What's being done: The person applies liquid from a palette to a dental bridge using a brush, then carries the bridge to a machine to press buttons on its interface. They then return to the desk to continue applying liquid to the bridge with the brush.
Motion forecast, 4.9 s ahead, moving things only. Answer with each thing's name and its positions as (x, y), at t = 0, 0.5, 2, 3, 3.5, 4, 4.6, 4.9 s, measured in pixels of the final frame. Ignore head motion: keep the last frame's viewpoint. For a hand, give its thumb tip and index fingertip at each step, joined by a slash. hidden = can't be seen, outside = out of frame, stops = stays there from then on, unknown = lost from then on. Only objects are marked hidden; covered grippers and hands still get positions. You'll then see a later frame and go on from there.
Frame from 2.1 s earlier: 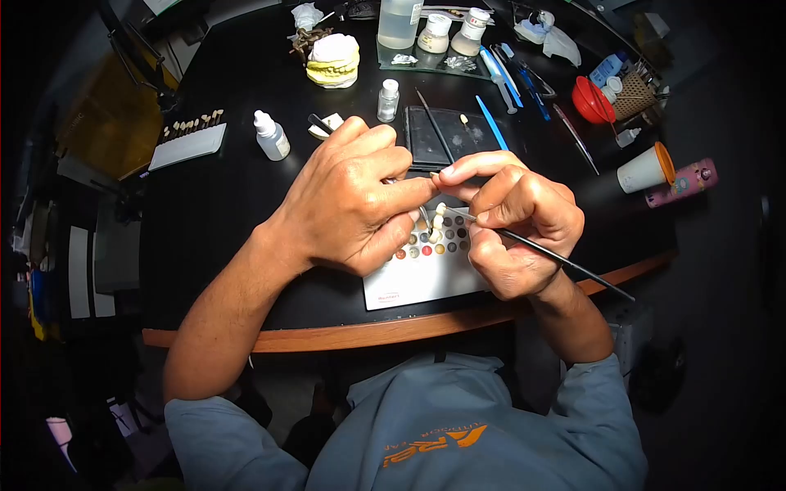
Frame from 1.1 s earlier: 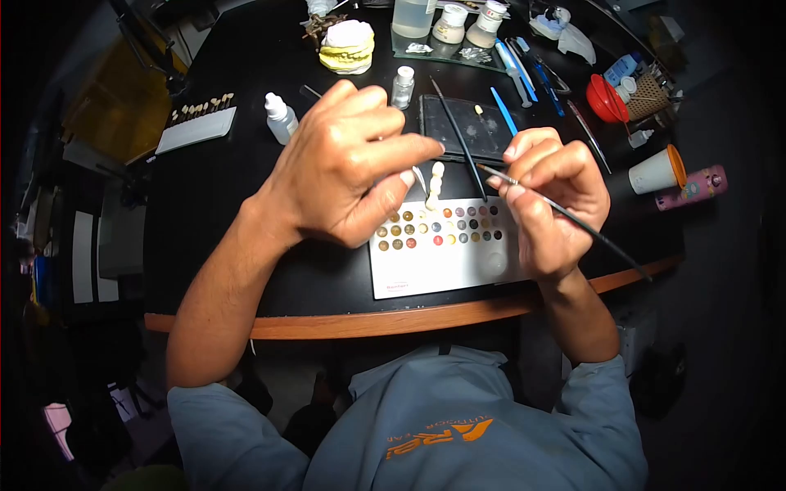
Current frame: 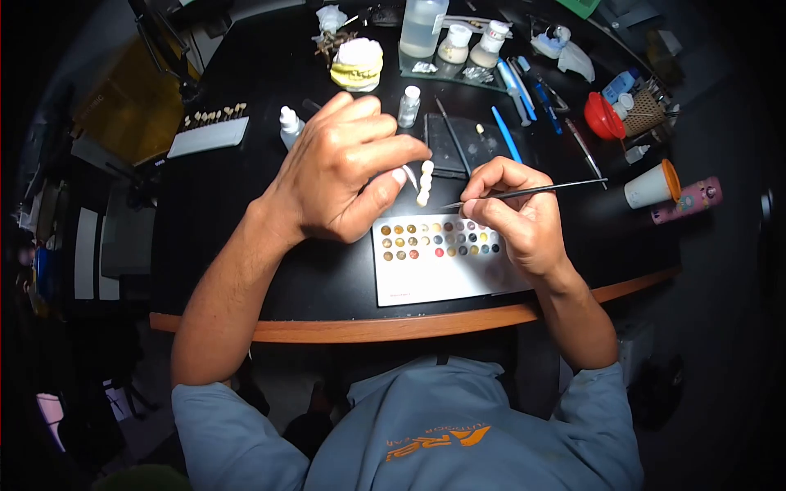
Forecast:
thin black paintbrush: (522, 191) (594, 195) (571, 241) (569, 258) (572, 258) (573, 250) stops
ivory dental bridge: (425, 183) (486, 160) (476, 209) (476, 212) (477, 213) (481, 219) stops
metal tweezers: (409, 174) (471, 153) (461, 199) (461, 201) (462, 201) (466, 207) stops
left hand: (389, 184)/(414, 152) (455, 157)/(472, 135) (439, 212)/(463, 181) (440, 212)/(466, 179) (440, 212)/(469, 179) (443, 216)/(480, 181) (449, 220)/(483, 186) (453, 220)/(480, 190)
right hand: (468, 206)/(467, 201) (544, 168)/(559, 166) (515, 228)/(530, 226) (516, 240)/(528, 241) (520, 242)/(538, 241) (521, 229)/(537, 231) (527, 223)/(547, 227) (524, 225)/(542, 228)

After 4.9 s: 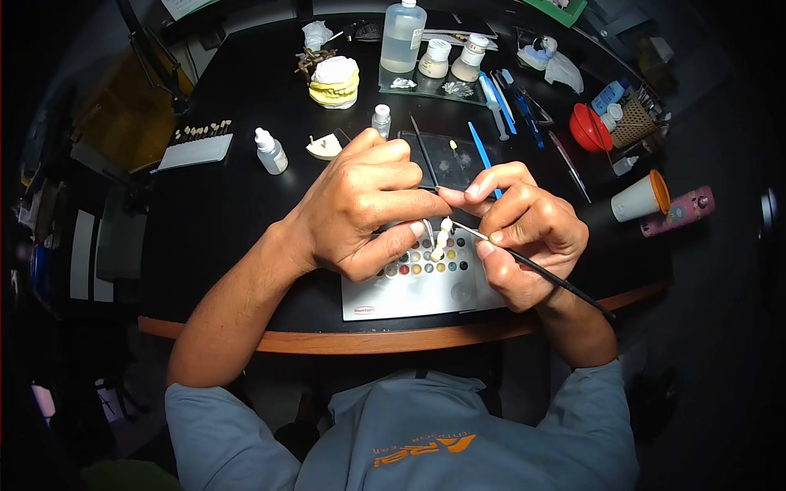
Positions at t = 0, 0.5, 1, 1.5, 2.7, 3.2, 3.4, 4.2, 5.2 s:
thin black paintbrush: (536, 266) (534, 269) (531, 274) (535, 274) (530, 276) (528, 280) (531, 280) (535, 279) (526, 288)
left hand: (409, 239)/(439, 208) (405, 242)/(436, 209) (399, 244)/(438, 207) (405, 245)/(441, 207) (400, 250)/(430, 216) (397, 251)/(427, 216) (397, 249)/(434, 212) (404, 246)/(437, 208) (398, 248)/(427, 213)
right hand: (481, 244)/(498, 247) (480, 249)/(495, 250) (484, 251)/(495, 253) (485, 258)/(500, 257) (480, 256)/(497, 255) (477, 259)/(492, 258) (482, 261)/(498, 262) (483, 259)/(499, 257) (476, 265)/(490, 262)

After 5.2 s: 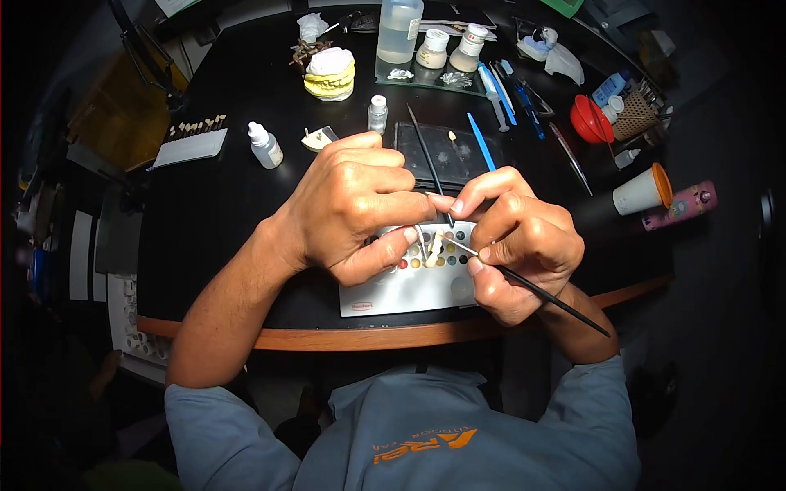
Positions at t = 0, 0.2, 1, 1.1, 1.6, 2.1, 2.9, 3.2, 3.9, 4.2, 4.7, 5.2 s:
thin black paintbrush: (528, 285) (527, 284) (435, 232) (433, 233) (444, 218) (537, 229) (531, 272) (530, 274) stops
ivory dental bridge: (435, 248) (435, 249) (389, 171) (390, 173) (395, 186) (421, 213) (435, 238) stops
metal tweezers: (419, 233) (419, 233) (366, 160) (368, 161) (374, 172) (404, 201) (420, 228) stops
left hand: (396, 244)/(426, 206) (395, 245)/(423, 207) (344, 178)/(371, 145) (345, 180)/(372, 147) (357, 189)/(375, 153) (383, 214)/(406, 176) (392, 231)/(388, 216) (392, 231)/(391, 214) (392, 231)/(393, 213) (392, 232)/(396, 214) (393, 235)/(407, 211) (392, 233)/(403, 210)
right hand: (477, 261)/(491, 258) (477, 261)/(492, 261) (386, 246)/(379, 236) (384, 248)/(377, 239) (400, 231)/(395, 222) (516, 221)/(529, 210) (474, 249)/(487, 250) (474, 250)/(486, 251) (479, 252)/(487, 254) (477, 249)/(488, 252) (472, 259)/(483, 258) (472, 256)/(487, 255)

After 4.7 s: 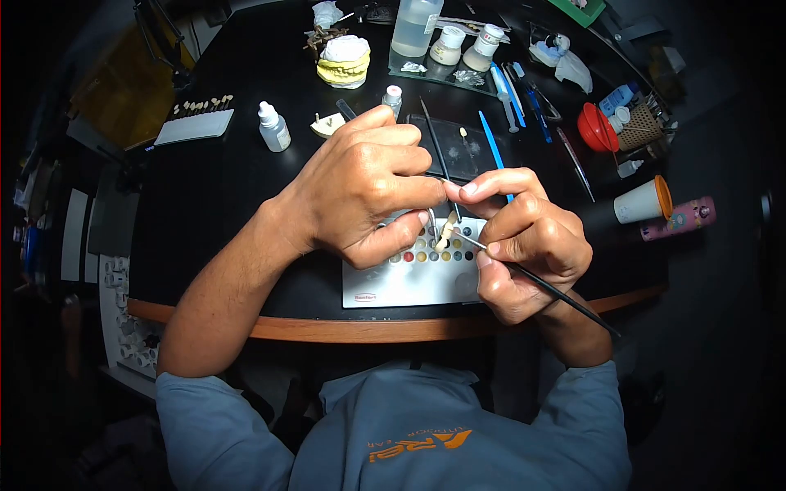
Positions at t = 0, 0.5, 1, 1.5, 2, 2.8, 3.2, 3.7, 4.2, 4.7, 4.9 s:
left hand: (404, 225)/(420, 201) (404, 222)/(416, 200) (400, 229)/(432, 193) stops

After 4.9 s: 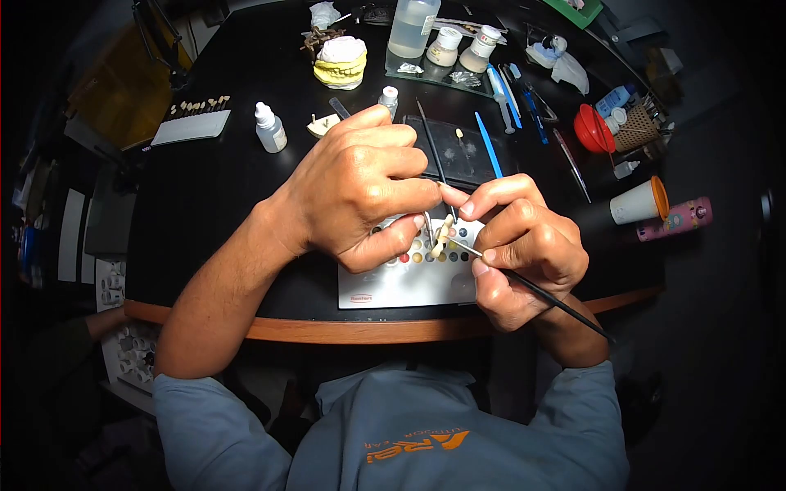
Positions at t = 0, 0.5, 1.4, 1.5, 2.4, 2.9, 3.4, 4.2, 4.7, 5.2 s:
left hand: (396, 231)/(431, 195) (400, 232)/(437, 194) (400, 236)/(434, 200) (399, 235)/(435, 202) (398, 235)/(434, 211) (395, 236)/(435, 211) (400, 235)/(428, 211) (400, 235)/(439, 199) (404, 239)/(438, 202) (405, 243)/(436, 205)

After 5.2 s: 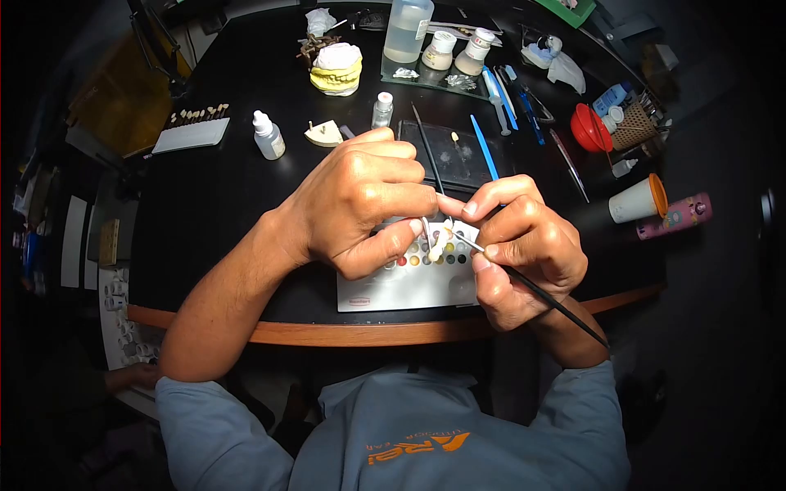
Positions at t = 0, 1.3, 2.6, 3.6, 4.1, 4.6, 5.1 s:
left hand: (399, 246)/(430, 208) (393, 244)/(431, 207) (400, 240)/(401, 216) (411, 241)/(436, 212) (400, 243)/(441, 205) (402, 239)/(443, 202) (406, 236)/(437, 198)
right hand: (477, 250)/(493, 255) (478, 262)/(494, 261) (487, 259)/(503, 259) (495, 249)/(510, 253) (487, 259)/(507, 259) (488, 262)/(505, 261) (476, 270)/(492, 267)

